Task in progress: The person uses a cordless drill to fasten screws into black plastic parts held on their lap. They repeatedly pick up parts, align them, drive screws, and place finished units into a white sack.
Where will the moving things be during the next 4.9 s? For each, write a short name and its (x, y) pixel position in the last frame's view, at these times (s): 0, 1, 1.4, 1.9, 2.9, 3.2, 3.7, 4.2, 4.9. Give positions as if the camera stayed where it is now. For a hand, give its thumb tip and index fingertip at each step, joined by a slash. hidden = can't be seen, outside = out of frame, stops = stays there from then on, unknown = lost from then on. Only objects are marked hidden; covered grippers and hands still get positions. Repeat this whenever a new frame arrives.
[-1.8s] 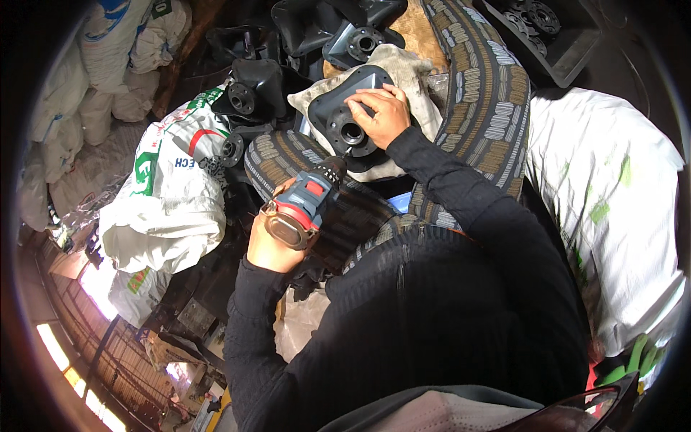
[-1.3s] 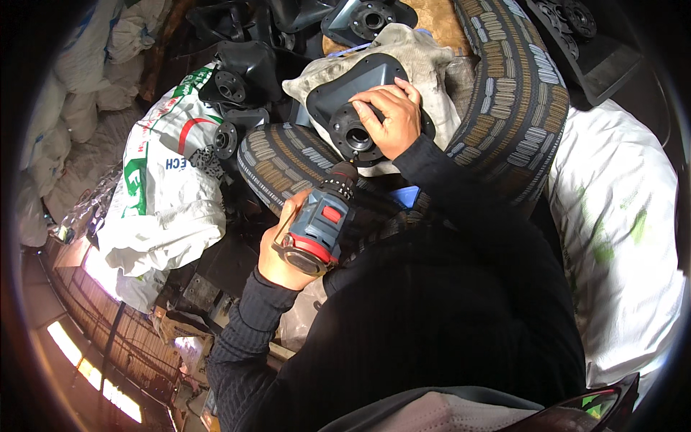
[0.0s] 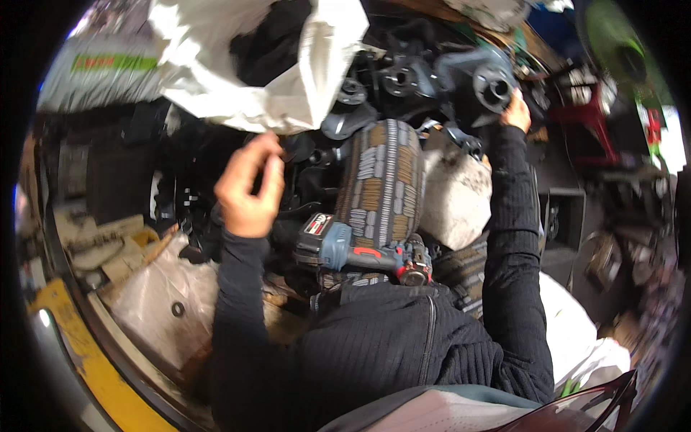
black plastic horn with flange: (483, 82) (471, 133) stops
black square plastic horn: hidden hidden (270, 50) (280, 43) (430, 197) (434, 195) (457, 198) stops
black round flange with holes: hidden hidden hidden hidden (550, 226) (542, 226) (466, 201) stops
left hand: (276, 162)/(273, 138) (259, 52)/(243, 55) (259, 57)/(237, 75) (283, 54)/(264, 67) (425, 152)/(417, 153) (415, 160)/(421, 144) (412, 216)/(422, 196) (396, 215)/(400, 200) (377, 182)/(375, 176)
right hand: (512, 92)/(506, 94) (541, 261)/(538, 258) (539, 269)/(539, 268) (540, 279)/(540, 278) (534, 228)/(542, 219) (535, 224)/(538, 219) (474, 201)/(475, 189) (521, 231)/(527, 226) (485, 233)/(483, 233)

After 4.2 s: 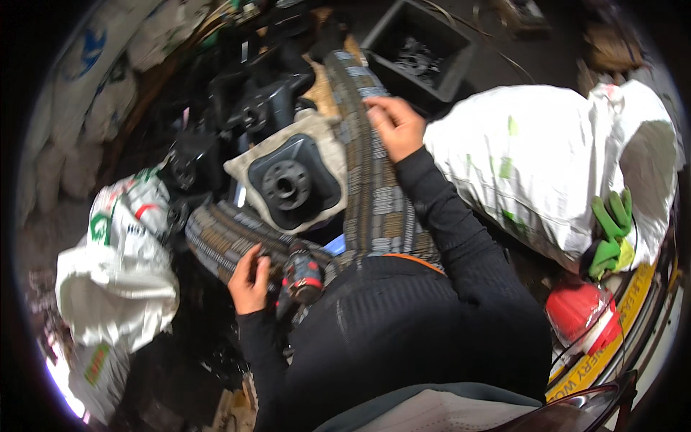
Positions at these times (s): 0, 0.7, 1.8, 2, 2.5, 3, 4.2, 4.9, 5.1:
blue and red cordless drill: (301, 274) (301, 274) (292, 272) (244, 289) (261, 277) (250, 278) (242, 278) (221, 239) (221, 231)
small silver screws: hidden hidden (422, 129) (388, 145) (327, 193) (328, 215) (339, 206) (322, 181) hidden
left hand: (264, 260)/(256, 246) (234, 257)/(234, 251) (297, 296)/(282, 264) (247, 289)/(238, 270) (279, 289)/(274, 272) (273, 298)/(264, 281) (261, 284)/(258, 266) (245, 260)/(232, 238) (243, 253)/(231, 232)
right hand: (374, 118)/(374, 106) (395, 127)/(395, 128) (430, 105)/(424, 97) (392, 126)/(376, 114) (340, 181)/(314, 164) (308, 202)/(291, 202) (322, 184)/(310, 186) (293, 183)/(306, 192) (292, 185)/(305, 193)

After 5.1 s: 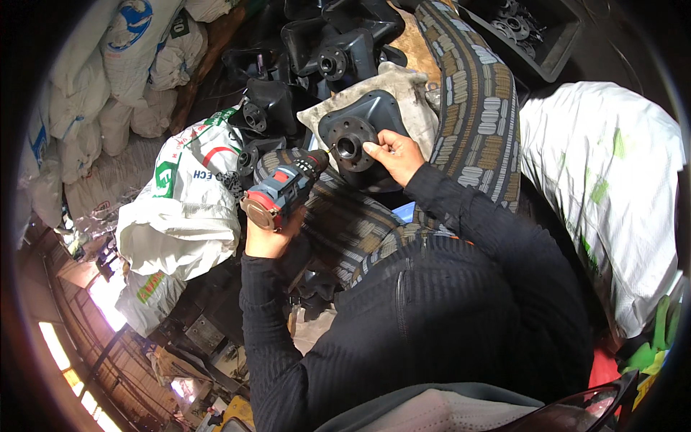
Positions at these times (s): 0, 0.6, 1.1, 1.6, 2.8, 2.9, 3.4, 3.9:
blue and red cordless drill: (283, 187) (277, 182) (288, 172) (297, 175) (324, 239) (323, 239) (346, 246) (360, 247)
black round flange with holes: (352, 144) (349, 146) (357, 146) (359, 147) (358, 144) (358, 144) (358, 144) (372, 138)
small silver screws: hidden hidden hidden hidden (406, 205) (406, 202) (428, 156) hidden
left hand: (301, 212)/(292, 190) (292, 209)/(280, 183) (298, 203)/(284, 174) (305, 201)/(294, 176) (332, 263)/(329, 240) (329, 264)/(330, 240) (344, 270)/(331, 230) (387, 163)/(362, 105)
right hand: (365, 146)/(379, 155) (361, 150)/(374, 158) (371, 152)/(391, 163) (374, 156)/(397, 167) (384, 190)/(370, 188) (383, 184)/(369, 184) (413, 134)/(403, 132) (390, 126)/(390, 125)

